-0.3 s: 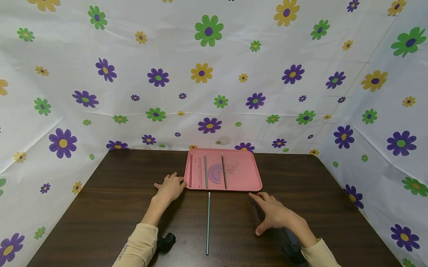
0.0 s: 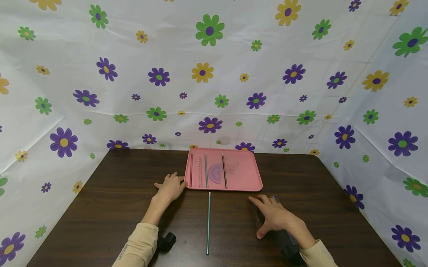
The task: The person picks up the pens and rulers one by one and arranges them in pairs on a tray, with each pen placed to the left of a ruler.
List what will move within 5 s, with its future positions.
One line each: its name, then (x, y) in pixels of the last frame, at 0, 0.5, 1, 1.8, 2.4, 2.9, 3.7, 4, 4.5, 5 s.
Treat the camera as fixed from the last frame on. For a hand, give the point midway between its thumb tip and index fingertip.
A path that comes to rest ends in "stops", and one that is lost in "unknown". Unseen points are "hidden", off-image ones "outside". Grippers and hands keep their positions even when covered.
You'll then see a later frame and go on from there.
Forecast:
clear pink triangle ruler: (258, 215) (257, 215) (253, 217) (252, 216) (251, 211) (249, 202) (242, 189) (239, 181) (237, 175) (235, 174)
right hand: (256, 217) (255, 219) (255, 214) (256, 204) (255, 201) (251, 192) (244, 178) (242, 174) (240, 169) (239, 166)

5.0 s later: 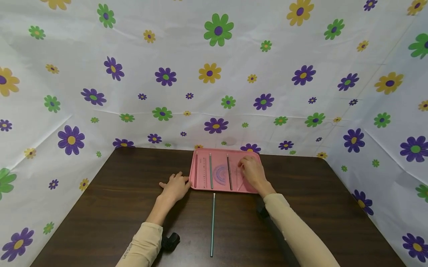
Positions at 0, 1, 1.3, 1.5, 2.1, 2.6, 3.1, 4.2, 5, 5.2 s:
right hand: (244, 167) (237, 173) (234, 175) (229, 178) (219, 188) (213, 197) (211, 211) (212, 222) stops

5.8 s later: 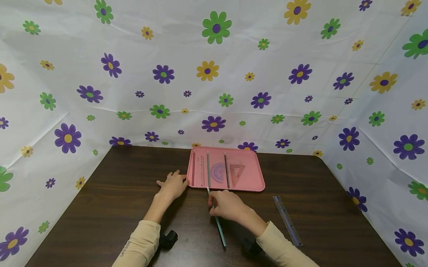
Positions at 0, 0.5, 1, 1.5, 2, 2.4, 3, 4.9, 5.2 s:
green pencil: (217, 218) (221, 209) (225, 201) (228, 188) (234, 179) (240, 174) (247, 170) stops
right hand: (213, 211) (218, 203) (221, 195) (226, 188) (234, 181) (241, 175) (248, 172) stops

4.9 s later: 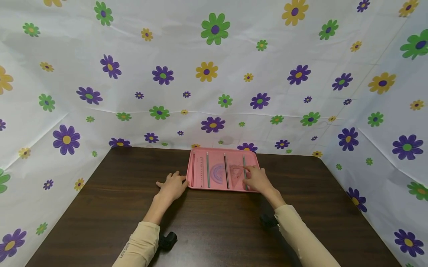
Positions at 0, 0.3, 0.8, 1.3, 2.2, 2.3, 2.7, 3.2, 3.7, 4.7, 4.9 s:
clear bluish straight ruler: (286, 216) (286, 216) (286, 216) (286, 216) (286, 216) (286, 216) (286, 216) (293, 221) (295, 222) (291, 219) (288, 216)
right hand: (247, 174) (247, 176) (252, 181) (259, 188) (278, 207) (280, 211) (280, 215) (281, 213) (282, 214) (279, 202) (279, 199)

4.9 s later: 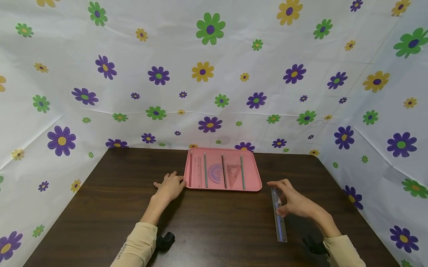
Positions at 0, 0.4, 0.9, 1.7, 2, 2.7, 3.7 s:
clear bluish straight ruler: (278, 214) (274, 203) (272, 195) (268, 177) (264, 174) (256, 170) (250, 171)
right hand: (276, 199) (275, 189) (275, 182) (272, 167) (268, 163) (259, 164) (251, 174)

